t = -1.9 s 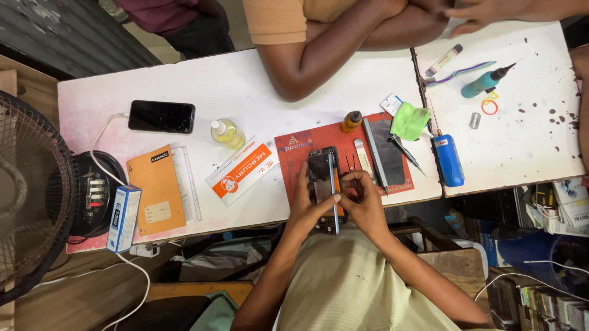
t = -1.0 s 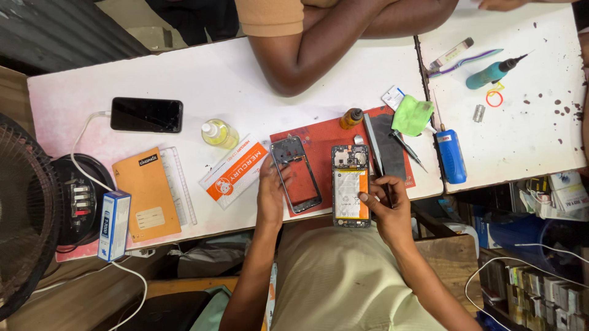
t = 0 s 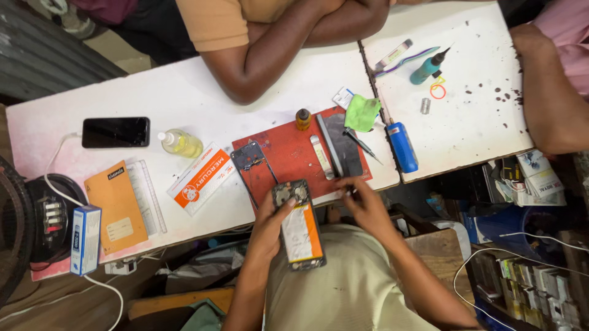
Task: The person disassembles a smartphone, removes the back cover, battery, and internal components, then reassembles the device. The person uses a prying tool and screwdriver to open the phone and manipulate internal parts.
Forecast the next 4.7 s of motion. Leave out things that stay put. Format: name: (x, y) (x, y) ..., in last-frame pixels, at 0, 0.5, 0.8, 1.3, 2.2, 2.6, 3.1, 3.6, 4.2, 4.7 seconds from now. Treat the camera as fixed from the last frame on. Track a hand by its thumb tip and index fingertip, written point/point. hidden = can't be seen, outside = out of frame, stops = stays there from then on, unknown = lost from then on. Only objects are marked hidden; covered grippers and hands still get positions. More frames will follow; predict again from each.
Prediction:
opened smartphone body: (298, 225) (301, 242) (302, 246) (311, 251) (327, 253) (326, 254) (326, 256) (317, 260) (312, 262) (312, 261)
white and orange phone battery: (301, 234) (304, 251) (305, 256) (316, 263) (326, 267) (326, 268) (325, 270) (317, 272) stops
purple and teal toothbrush: (407, 61) (407, 61) (411, 60) (396, 82) (373, 192) (374, 190) (365, 206) (382, 210) (378, 216) (381, 220)
black tweezers: (346, 176) (343, 161) stops
left hand: (293, 201)/(290, 187) (292, 213)/(287, 198) (290, 215)/(289, 204) (305, 221)/(306, 214) (333, 227)/(333, 215) (332, 230)/(332, 220) (329, 233)/(328, 224) (316, 239)/(317, 231) (313, 241)/(313, 235) (307, 238)/(308, 231)
right hand: (340, 199)/(338, 188) (382, 122)/(376, 107) (384, 63)/(381, 55) (396, 85)/(393, 87) (367, 207)/(337, 203) (369, 203)/(336, 200) (362, 219)/(330, 212) (375, 221)/(349, 212) (374, 233)/(342, 220) (364, 231)/(345, 219)

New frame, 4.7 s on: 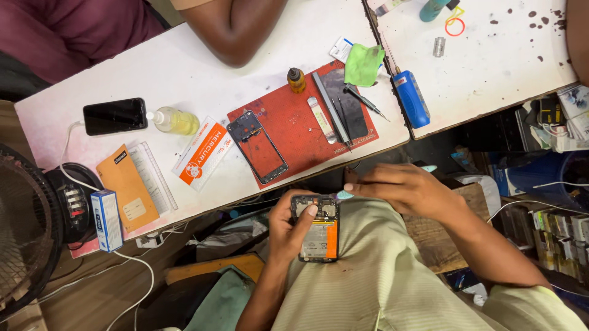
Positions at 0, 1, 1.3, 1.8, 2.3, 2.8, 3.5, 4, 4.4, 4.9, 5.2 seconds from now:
opened smartphone body: (318, 228) (289, 195) (279, 176) (289, 160) (282, 156) (293, 166) (321, 209) (314, 213) (309, 212) (298, 200) (291, 191)
white and orange phone battery: (318, 240) (292, 204) (282, 181) (291, 163) (286, 158) (295, 169) (324, 215) (317, 223) (312, 222) (303, 210) (298, 198)
purple and teal toothbrush: (387, 182) (342, 196) (346, 205) (356, 183) (343, 188) (348, 196) (344, 166) (360, 160) (366, 151) (364, 95) (366, 99)
left hand: (312, 206)/(313, 199) (265, 165)/(277, 156) (241, 158)/(249, 143) (244, 150)/(246, 128) (230, 148)/(233, 121) (255, 131)/(266, 125) (276, 165)/(324, 157) (279, 175)/(316, 158) (268, 177)/(317, 170) (261, 183)/(301, 165) (250, 176)/(291, 160)
right hand: (367, 195)/(345, 185) (342, 208)/(320, 204) (344, 199)/(330, 199) (353, 184)/(339, 184) (343, 188)/(329, 176) (340, 201)/(318, 194) (341, 167)/(309, 161) (355, 164)/(324, 158) (364, 156)/(340, 141) (348, 122)/(343, 103) (323, 199)/(317, 187)

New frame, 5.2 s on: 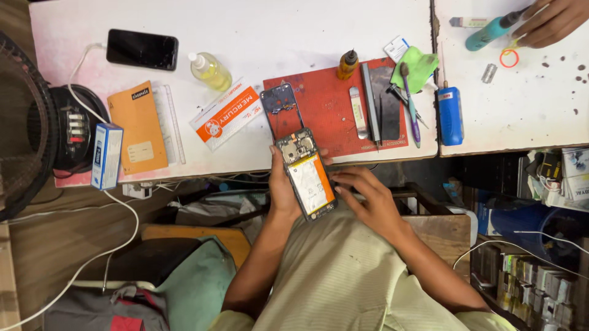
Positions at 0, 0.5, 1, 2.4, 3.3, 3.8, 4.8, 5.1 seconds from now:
opened smartphone body: (306, 175) (308, 170) (305, 169) (293, 169) (284, 162) (294, 161) (296, 163) (302, 166)
white and orange phone battery: (311, 184) (311, 179) (310, 176) (298, 178) (292, 171) (303, 169) (304, 173) (309, 177)
flat metal prying tool: (358, 113) (358, 113) (358, 113) (358, 113) (368, 127) (353, 165) (357, 160) (353, 160)
left hand: (269, 149)/(314, 145) (271, 141)/(316, 142) (269, 139)/(311, 140) (255, 143)/(295, 139) (234, 150)/(277, 125) (249, 160)/(292, 129) (251, 151)/(297, 128) (262, 155)/(308, 139)
right hand: (338, 190)/(336, 177) (334, 204)/(329, 190) (335, 204)/(331, 193) (377, 148)/(380, 139) (369, 141)/(371, 135) (338, 166)/(337, 158) (343, 170)/(341, 162) (339, 166)/(338, 163)

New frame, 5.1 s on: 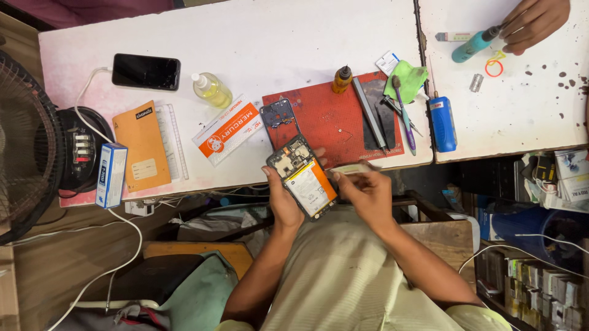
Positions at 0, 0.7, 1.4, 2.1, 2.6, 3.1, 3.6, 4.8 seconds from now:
opened smartphone body: (303, 177) (313, 187) (315, 183) (318, 197) (323, 203) (316, 205) (314, 211) (314, 215)
white and orange phone battery: (310, 188) (318, 198) (320, 194) (322, 208) (327, 214) (321, 217) (322, 227) (322, 233)
flat metal prying tool: (352, 169) (361, 157) (365, 164) (360, 168) (362, 181) (350, 189) (346, 205) (345, 224)
left hand: (264, 168)/(307, 150) (271, 160)/(317, 148) (276, 166)/(324, 154) (281, 172)/(317, 169) (288, 176)/(321, 175) (311, 191)/(297, 167) (316, 201)/(299, 176) (315, 208)/(298, 181)
right hand: (339, 176)/(338, 173) (346, 172)/(341, 167) (343, 175)/(345, 169) (343, 183)/(343, 178) (350, 191)/(348, 184) (337, 201)/(336, 192) (332, 210)/(333, 203) (334, 230)/(332, 219)

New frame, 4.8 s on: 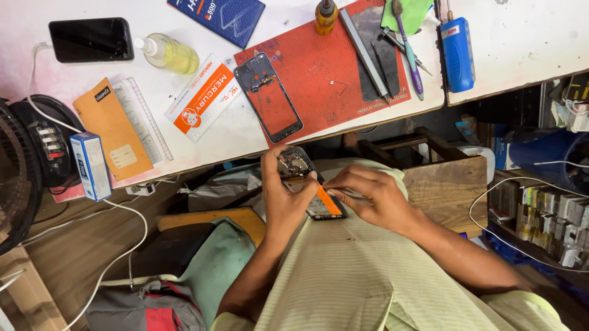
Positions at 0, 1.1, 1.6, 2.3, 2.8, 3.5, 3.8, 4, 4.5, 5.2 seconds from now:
opened smartphone body: (311, 183) (301, 185) (298, 186) (300, 186) (303, 185) (292, 194) (288, 202) (289, 201) (291, 198) (311, 176)
white and orange phone battery: (322, 201) (316, 204) (317, 205) (316, 209) (315, 209) (309, 212) (302, 219) (302, 219) (304, 219) (300, 200)
flat metal prying tool: (345, 190) (343, 196) (343, 195) (340, 211) (338, 211) (345, 231) (341, 239) (342, 240) (342, 241) (365, 112)
left hand: (312, 175)/(289, 148) (310, 187)/(287, 150) (307, 186)/(281, 153) (305, 191)/(289, 152) (301, 190)/(292, 150) (298, 205)/(275, 162) (291, 214)/(267, 166) (290, 214)/(269, 164) (290, 213)/(276, 160) (284, 194)/(281, 131)
right hand: (335, 196)/(331, 186) (329, 203)/(323, 191) (326, 201)/(323, 191) (333, 213)/(319, 197) (331, 210)/(318, 198) (329, 230)/(323, 217) (338, 243)/(320, 225) (333, 241)/(320, 226) (333, 240)/(320, 226) (364, 140)/(377, 109)

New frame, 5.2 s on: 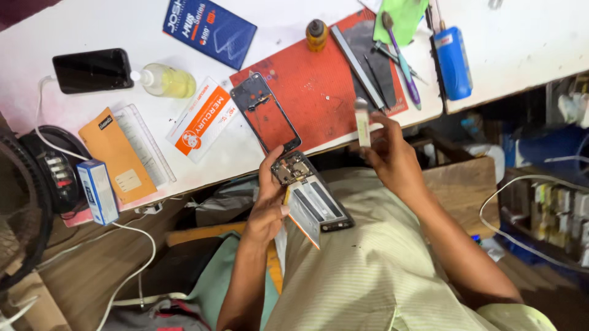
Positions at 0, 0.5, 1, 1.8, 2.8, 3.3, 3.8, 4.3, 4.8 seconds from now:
opened smartphone body: (312, 191) (311, 183) (332, 164) (331, 165) (329, 190) (329, 188) (326, 188) (322, 194) (322, 197)
white and orange phone battery: (303, 216) (297, 212) (305, 185) (335, 179) (344, 208) (349, 209) (353, 210) (354, 217) (353, 220)
flat metal prying tool: (363, 124) (341, 98) stops
left hand: (286, 212)/(280, 148) (271, 209)/(279, 138) (298, 177)/(287, 140) (308, 161)/(293, 125) (303, 167)/(327, 147) (309, 164)/(329, 146) (315, 166)/(324, 145) (321, 175)/(317, 153) (325, 181)/(320, 157)
right hand: (364, 151)/(375, 119) (348, 143)/(347, 120) (347, 176)/(343, 150) (351, 176)/(341, 148) (349, 189)/(352, 186) (354, 188)/(360, 187) (355, 190)/(363, 188) (352, 196)/(363, 190) (347, 199)/(362, 194)

